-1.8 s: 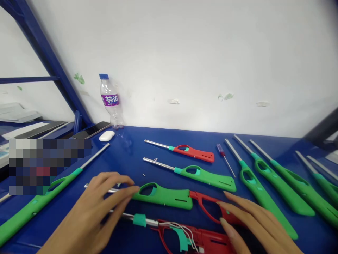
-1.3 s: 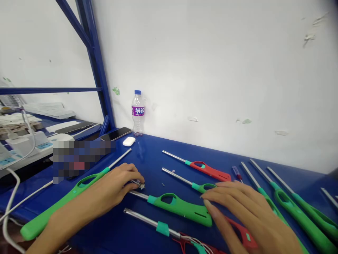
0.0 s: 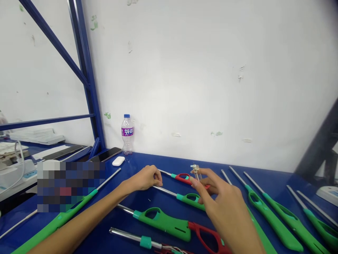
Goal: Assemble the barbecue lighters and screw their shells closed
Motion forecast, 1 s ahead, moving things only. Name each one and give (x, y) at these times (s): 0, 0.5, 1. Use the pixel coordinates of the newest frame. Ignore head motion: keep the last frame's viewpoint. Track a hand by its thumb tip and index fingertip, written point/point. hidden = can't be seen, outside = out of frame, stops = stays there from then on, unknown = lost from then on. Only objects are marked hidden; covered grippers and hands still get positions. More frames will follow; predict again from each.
small clear gas tank with valve: (196, 174) (185, 185) (158, 212)
left hand: (164, 185)/(162, 181) (159, 173)/(157, 178) (145, 198)/(146, 203)
right hand: (191, 177)/(190, 174) (183, 188)/(180, 189) (164, 215)/(150, 204)

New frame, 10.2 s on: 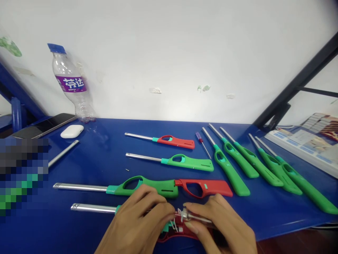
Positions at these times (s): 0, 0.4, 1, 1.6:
left hand: (166, 212)/(175, 216) (165, 209)/(175, 213) (166, 211)/(177, 216) (166, 225)/(177, 217)
right hand: (187, 216)/(188, 210) (192, 212)/(189, 217) (189, 213)/(188, 217) (188, 216)/(186, 218)

